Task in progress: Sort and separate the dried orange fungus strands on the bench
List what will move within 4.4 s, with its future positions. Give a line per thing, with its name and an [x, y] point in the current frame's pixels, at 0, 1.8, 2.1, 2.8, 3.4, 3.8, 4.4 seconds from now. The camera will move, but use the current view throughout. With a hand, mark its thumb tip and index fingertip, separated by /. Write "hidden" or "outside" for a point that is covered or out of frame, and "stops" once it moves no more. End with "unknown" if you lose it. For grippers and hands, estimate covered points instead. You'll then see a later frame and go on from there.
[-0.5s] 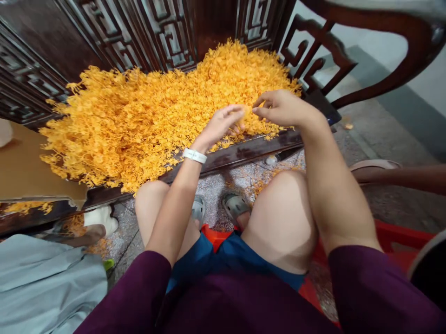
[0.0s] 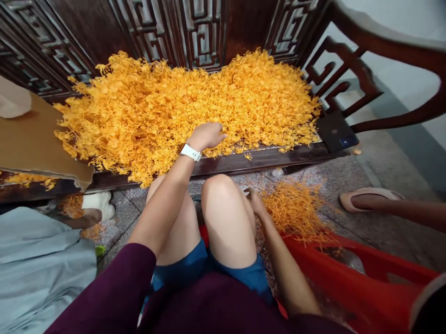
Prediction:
left hand: [226, 136]/[221, 134] [171, 135]/[175, 132] [207, 139]/[214, 140] [211, 137]/[219, 133] [134, 99]/[112, 91] [146, 108]/[133, 100] [146, 94]/[143, 83]
right hand: [243, 194]/[244, 194] [188, 164]/[191, 163] [162, 167]/[159, 156] [207, 110]/[206, 111] [168, 161]/[162, 148] [199, 113]/[202, 107] [194, 93]/[199, 101]

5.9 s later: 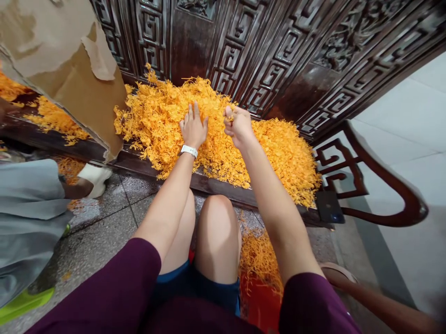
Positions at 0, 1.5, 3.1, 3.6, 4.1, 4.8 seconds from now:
orange branching sprig: [229, 119] [289, 156] [275, 161] [270, 148] [236, 137] [271, 150]
left hand: [210, 117]/[200, 104] [271, 136]/[266, 145] [286, 154]/[275, 162] [280, 137]/[270, 151] [235, 117]/[236, 128] [270, 140]/[257, 151]
right hand: [225, 103]/[227, 114] [312, 130]/[289, 139] [310, 172]/[289, 172] [329, 165]/[299, 166] [307, 184]/[302, 199] [289, 159]/[273, 168]

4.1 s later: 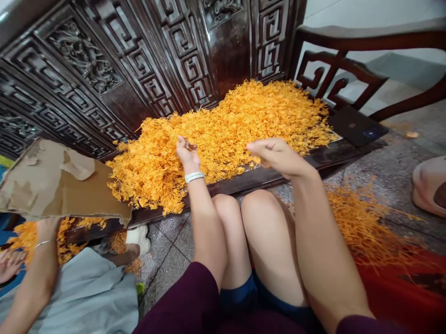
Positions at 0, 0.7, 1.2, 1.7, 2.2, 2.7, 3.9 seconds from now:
orange branching sprig: [188, 145] [211, 137] [221, 139] [215, 134] [194, 139] [188, 143] [190, 143]
left hand: [174, 133]/[182, 139] [207, 129]/[206, 144] [217, 131]/[211, 144] [212, 126]/[212, 140] [195, 133]/[196, 145] [182, 132]/[188, 143] [180, 136]/[185, 137]
right hand: [247, 146]/[265, 157] [222, 135]/[226, 149] [231, 131]/[235, 149] [245, 122]/[249, 146] [190, 181]/[213, 193] [240, 123]/[230, 134] [215, 136]/[216, 139]

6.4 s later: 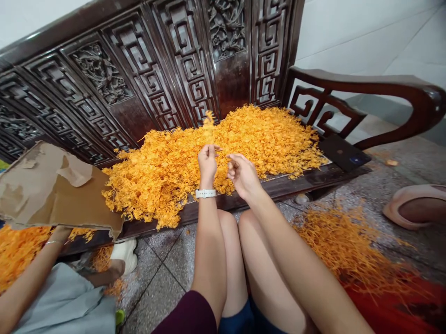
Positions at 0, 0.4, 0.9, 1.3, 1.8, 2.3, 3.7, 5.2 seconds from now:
orange branching sprig: [221, 152] [233, 156] [228, 154] [201, 153] [208, 151] [227, 153] [205, 153] [204, 152]
left hand: [210, 143]/[216, 148] [235, 151]/[238, 157] [223, 148]/[226, 152] [197, 150]/[202, 151] [199, 146]/[202, 148] [221, 148]/[221, 151] [199, 147]/[203, 149] [197, 147]/[201, 149]
right hand: [228, 155]/[228, 156] [236, 147]/[239, 152] [233, 154]/[237, 159] [208, 227]/[206, 225] [224, 156]/[227, 156] [236, 144]/[236, 151] [231, 149]/[232, 154] [237, 148]/[238, 154]

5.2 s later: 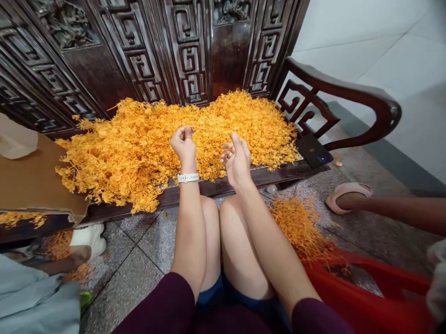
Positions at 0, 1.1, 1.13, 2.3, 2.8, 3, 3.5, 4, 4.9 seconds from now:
orange branching sprig: [195, 133] [183, 135] [180, 137] [212, 138] [206, 139] [205, 137] [177, 139] [198, 143] [223, 158]
left hand: [188, 126]/[192, 129] [178, 131]/[183, 132] [175, 132]/[180, 133] [202, 130]/[204, 135] [198, 130]/[202, 133] [201, 129]/[205, 133] [171, 133]/[175, 136] [184, 113]/[200, 126] [231, 125]/[226, 139]
right hand: [234, 132]/[232, 139] [231, 155]/[229, 158] [233, 161]/[230, 162] [221, 141]/[225, 143] [214, 148]/[218, 156] [221, 145]/[223, 152] [201, 175]/[204, 172] [234, 140]/[236, 144] [238, 139]/[238, 144]

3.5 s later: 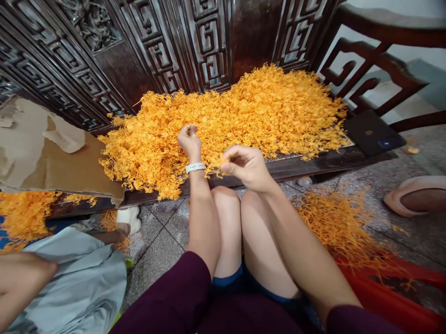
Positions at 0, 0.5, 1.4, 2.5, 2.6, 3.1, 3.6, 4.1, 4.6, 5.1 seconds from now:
orange branching sprig: [197, 131] [218, 134] [246, 149] [209, 145] [209, 144] [241, 152] [241, 152] [243, 146] [239, 132] [246, 130]
left hand: [191, 126]/[195, 128] [203, 102]/[220, 115] [255, 111]/[249, 127] [205, 106]/[214, 117] [206, 105]/[216, 114] [242, 112]/[245, 118] [246, 110]/[247, 117] [245, 112]/[245, 117] [217, 104]/[228, 117] [246, 117]/[244, 124]
right hand: [220, 167]/[225, 165] [259, 128]/[262, 132] [264, 126]/[263, 132] [289, 118]/[272, 127] [271, 120]/[265, 123] [250, 128]/[246, 134] [265, 130]/[259, 131] [258, 134]/[254, 136] [245, 134]/[247, 133] [260, 130]/[256, 139]

